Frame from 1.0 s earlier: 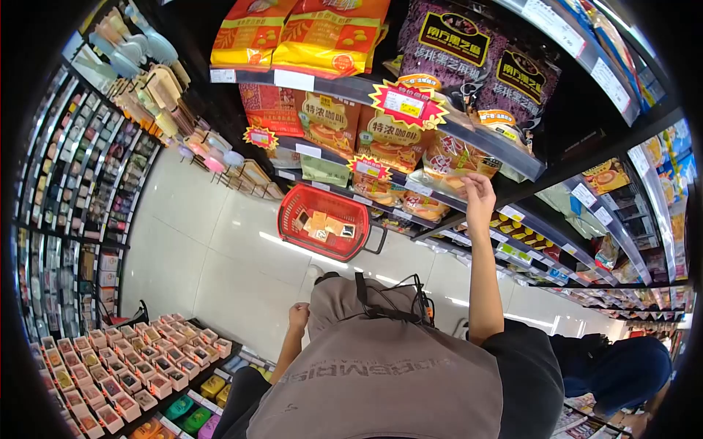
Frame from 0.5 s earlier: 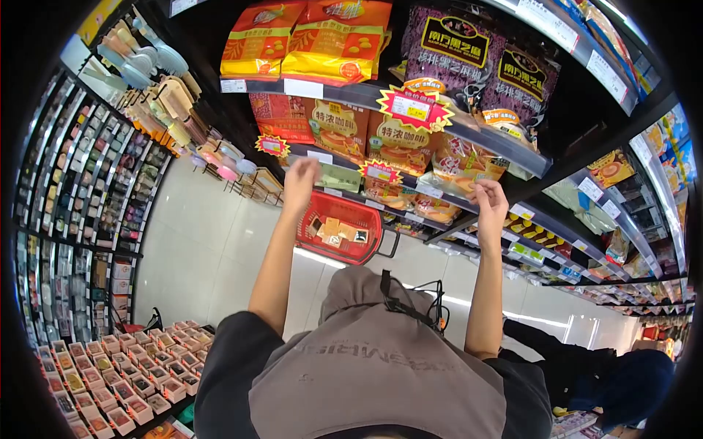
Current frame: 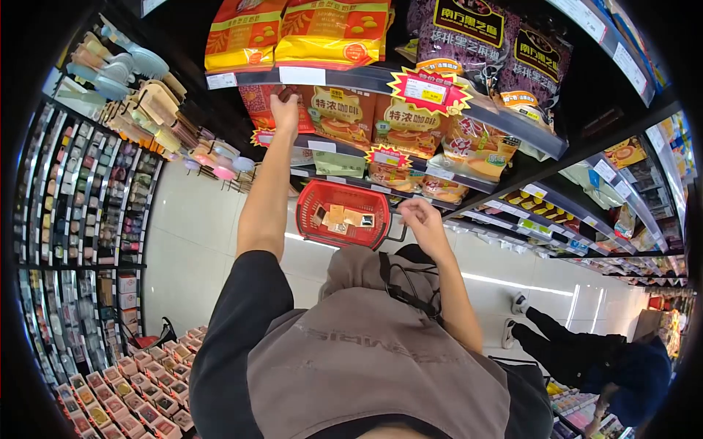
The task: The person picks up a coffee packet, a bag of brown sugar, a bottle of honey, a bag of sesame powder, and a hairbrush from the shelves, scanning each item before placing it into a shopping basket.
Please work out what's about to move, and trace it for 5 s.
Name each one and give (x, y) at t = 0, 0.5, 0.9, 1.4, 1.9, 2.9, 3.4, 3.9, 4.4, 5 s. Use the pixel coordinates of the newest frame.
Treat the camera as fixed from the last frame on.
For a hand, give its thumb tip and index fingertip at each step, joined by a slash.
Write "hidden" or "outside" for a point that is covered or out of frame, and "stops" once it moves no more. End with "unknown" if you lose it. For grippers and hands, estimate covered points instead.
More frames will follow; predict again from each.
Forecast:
brown coffee packet with cat design: (342, 116) (340, 116) (335, 129) (328, 159) (363, 167) (438, 213) (371, 178) (364, 186) (366, 180) (336, 186)
black handheld barcode scanner: hidden hidden hidden hidden hidden hidden hidden (447, 291) (449, 301) (447, 259)
left hand: (297, 91)/(283, 80) (315, 83)/(306, 75) (315, 122)/(313, 120) (292, 92)/(281, 87) (303, 203)/(298, 177) (329, 201)/(350, 200) (324, 189)/(326, 174) (335, 186)/(366, 183) (333, 189)/(361, 183) (307, 201)/(321, 187)
right hand: (405, 210)/(403, 208) (402, 208)/(398, 210) (386, 198)/(396, 182) (354, 202)/(359, 169) (393, 213)/(395, 182) (430, 208)/(405, 191) (413, 203)/(411, 185) (445, 272)/(454, 273) (446, 276)/(440, 281) (428, 279)/(432, 251)

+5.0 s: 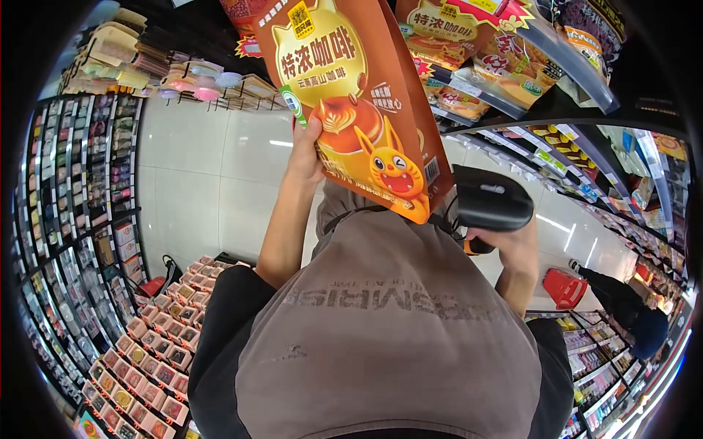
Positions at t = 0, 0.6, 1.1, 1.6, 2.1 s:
brown coffee packet with cat design: (349, 97) (322, 93) (312, 85) (327, 80) (445, 137)
black handheld barcode scanner: (491, 202) (456, 200) (458, 181) (469, 164) (460, 213)
left hand: (313, 117)/(330, 98) (287, 120)/(309, 88) (285, 112)/(297, 81) (298, 107)/(305, 77) (407, 155)/(395, 113)
right hand: (473, 229)/(477, 193) (446, 230)/(450, 187) (446, 208)/(451, 176) (460, 183)/(460, 171) (489, 152)/(499, 131)

